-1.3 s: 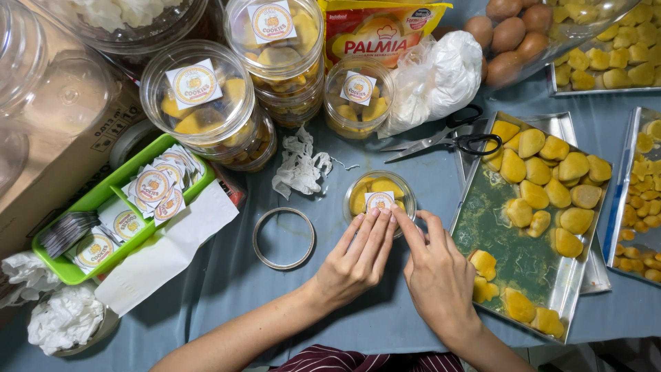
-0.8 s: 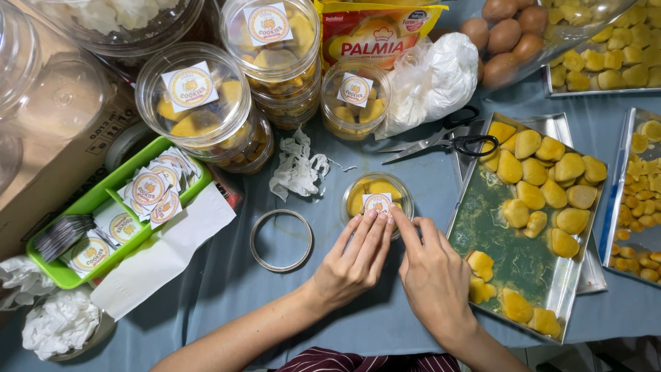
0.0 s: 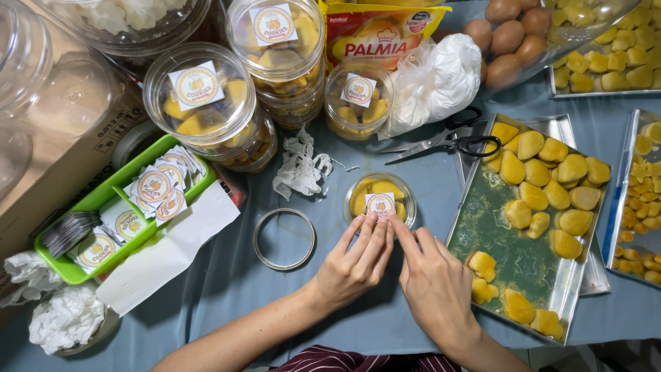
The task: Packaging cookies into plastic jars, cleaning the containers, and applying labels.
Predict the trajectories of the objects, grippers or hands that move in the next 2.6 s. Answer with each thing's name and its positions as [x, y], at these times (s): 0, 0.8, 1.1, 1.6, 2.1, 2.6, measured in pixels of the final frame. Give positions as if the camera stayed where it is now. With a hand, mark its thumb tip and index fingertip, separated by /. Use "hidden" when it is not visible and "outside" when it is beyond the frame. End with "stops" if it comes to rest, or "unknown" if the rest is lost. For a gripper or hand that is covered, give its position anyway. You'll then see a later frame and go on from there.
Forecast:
right hand: [411, 248]/[391, 213] [404, 239]/[384, 208] [400, 241]/[380, 209] [397, 242]/[374, 205] [403, 241]/[373, 205] [398, 236]/[369, 205]

